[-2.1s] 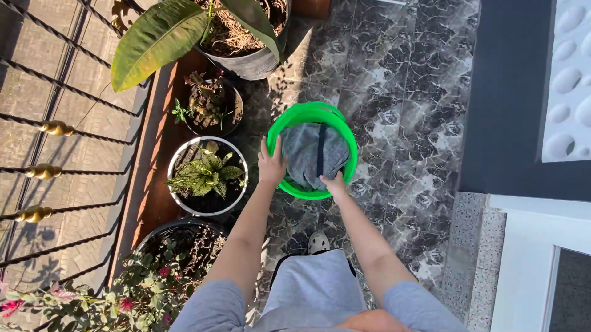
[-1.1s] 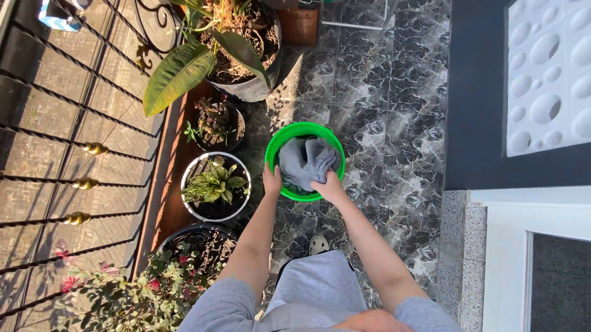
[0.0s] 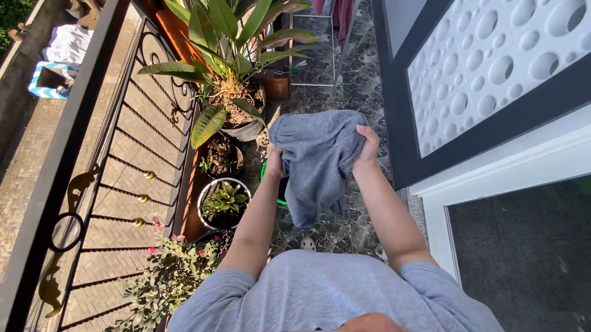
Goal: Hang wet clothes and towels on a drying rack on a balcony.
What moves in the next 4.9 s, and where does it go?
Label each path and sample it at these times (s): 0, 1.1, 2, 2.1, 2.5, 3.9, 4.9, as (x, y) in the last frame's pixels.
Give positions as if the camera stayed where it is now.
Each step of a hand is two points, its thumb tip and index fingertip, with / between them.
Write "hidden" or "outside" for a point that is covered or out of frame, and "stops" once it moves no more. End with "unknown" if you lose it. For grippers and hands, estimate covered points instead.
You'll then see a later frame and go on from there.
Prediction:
grey sweatpants: (317, 159) (313, 140) (364, 126) (374, 128) (397, 116) outside outside
left hand: (287, 142)/(290, 132) (304, 153)/(303, 135) (338, 78)/(336, 63) (346, 78)/(340, 67) (377, 80)/(383, 60) outside outside
right hand: (359, 127)/(341, 116) (336, 107)/(345, 94) (416, 123)/(417, 106) (418, 121)/(432, 106) (457, 93)/(462, 80) outside outside

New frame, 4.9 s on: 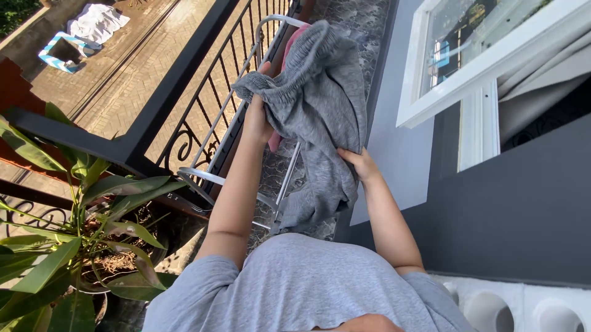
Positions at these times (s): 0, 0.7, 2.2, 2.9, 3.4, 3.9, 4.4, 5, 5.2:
grey sweatpants: (316, 120) (262, 132) (172, 103) (184, 143) (168, 145) (185, 150) (201, 152) (206, 146) (213, 152)
left hand: (261, 79)/(271, 64) (246, 132)/(262, 121) (114, 108)/(136, 91) (148, 172)/(152, 160) (116, 191)/(102, 180) (123, 190)/(117, 179) (133, 200)/(138, 206) (166, 226)/(151, 205) (142, 234)/(137, 222)
right hand: (340, 150)/(334, 138) (273, 117)/(287, 105) (217, 108)/(202, 111) (212, 102)/(198, 94) (216, 105)/(202, 79) (227, 95)/(217, 82) (240, 78)/(236, 82) (236, 73)/(239, 70) (247, 80)/(250, 77)

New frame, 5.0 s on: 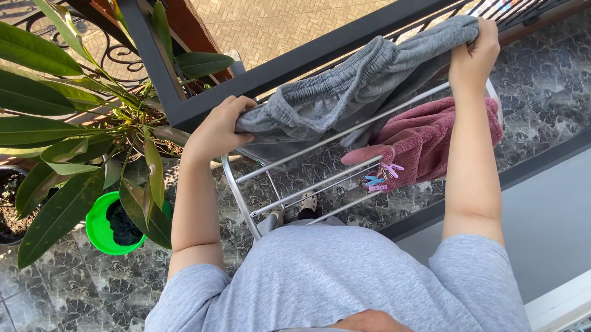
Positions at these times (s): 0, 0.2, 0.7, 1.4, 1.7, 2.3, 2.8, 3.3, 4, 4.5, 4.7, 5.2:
grey sweatpants: (346, 92) (345, 98) (335, 114) (327, 111) (322, 117) (323, 119) (321, 110) (316, 119) (320, 118) (325, 117) (322, 120) (314, 119)
left hand: (254, 142)/(255, 110) (229, 125)/(233, 111) (249, 118)/(249, 120) (248, 153)/(248, 132) (249, 145)/(238, 120) (246, 158)/(241, 134) (240, 127)/(232, 128) (240, 144)/(235, 132) (241, 141)/(241, 129) (238, 142)/(241, 132) (238, 141)/(239, 132) (248, 143)/(251, 143)
right hand: (455, 29)/(461, 26) (454, 42)/(458, 38) (420, 63)/(423, 73) (409, 82)/(407, 68) (395, 79)/(403, 65) (396, 104)/(400, 86) (395, 68)/(402, 72) (381, 89)/(387, 84) (393, 73)/(396, 75) (401, 74)/(406, 74) (394, 75)/(400, 64) (370, 87)/(362, 86)

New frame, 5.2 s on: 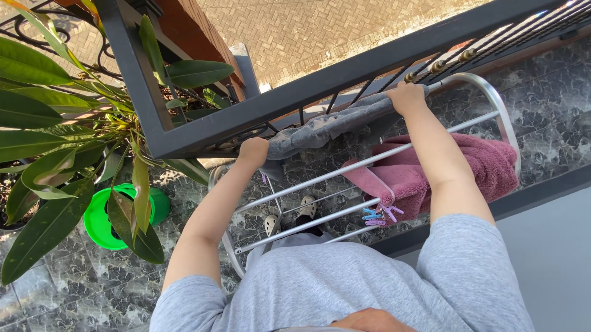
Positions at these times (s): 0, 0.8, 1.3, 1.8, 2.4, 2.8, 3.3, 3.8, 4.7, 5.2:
grey sweatpants: (331, 127) (331, 130) (329, 132) (335, 131) (369, 117) stops
purple clothespin: (392, 211) (392, 211) (392, 211) (392, 211) (392, 211) (392, 211) (483, 220) (494, 263) (314, 319) (253, 291)
left hand: (260, 150)/(263, 150) (243, 155)/(242, 152) (241, 156)/(239, 158) (242, 159)/(249, 154) (324, 136)/(326, 123) (423, 170)/(425, 164) (454, 191)/(459, 187) (433, 197)/(438, 191) (296, 227)/(303, 220) (241, 180)/(250, 176)
right hand: (394, 96)/(386, 94) (416, 100)/(416, 96) (402, 105)/(404, 103) (423, 98)/(421, 85) (448, 122)/(454, 105) (461, 179)/(471, 168) (452, 196)/(468, 186) (467, 220)/(479, 218) (340, 261)/(339, 244) (281, 256)/(270, 246)

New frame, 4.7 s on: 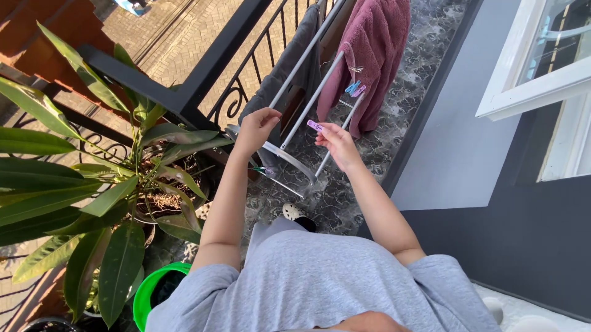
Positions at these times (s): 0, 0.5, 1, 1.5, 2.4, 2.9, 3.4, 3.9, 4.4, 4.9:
grey sweatpants: (284, 74) (284, 74) (284, 74) (284, 74) (303, 91) (304, 92) (305, 94) (305, 92) (302, 91) (301, 95)
purple clothespin: (316, 126) (279, 177) (284, 158) (288, 149) hidden hidden (281, 139) (277, 136) (280, 137) (285, 144)
left hand: (277, 119)/(279, 115) (233, 157)/(238, 152) (263, 135)/(266, 137) (273, 153)/(269, 148) (266, 111)/(283, 108) (268, 116)/(288, 127) (265, 117)/(282, 130) (265, 118)/(287, 127) (283, 142)/(284, 138) (286, 131)/(291, 128)
right hand: (325, 129)/(317, 124) (292, 173)/(281, 175) (281, 162)/(286, 163) (286, 152)/(285, 154) (287, 138)/(290, 130) (287, 140)/(288, 131) (284, 142)/(288, 127) (285, 148)/(287, 127) (284, 146)/(287, 124) (292, 147)/(295, 145)

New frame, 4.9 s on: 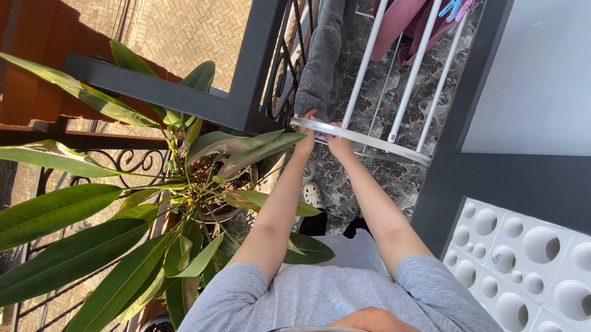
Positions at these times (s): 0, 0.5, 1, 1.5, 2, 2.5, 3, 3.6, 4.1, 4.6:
purple clothespin: (320, 136) (317, 137) (319, 121) (320, 118) (323, 119) (322, 119) (322, 117) (322, 112) (319, 107) (312, 106)
right hand: (323, 131)/(326, 127) (319, 131)/(315, 129) (324, 131)/(322, 128) (320, 127)/(319, 124) (321, 127)/(319, 122) (320, 126)/(315, 122) (320, 122)/(315, 118) (321, 115)/(318, 112) (323, 112)/(313, 112) (316, 113)/(308, 117)

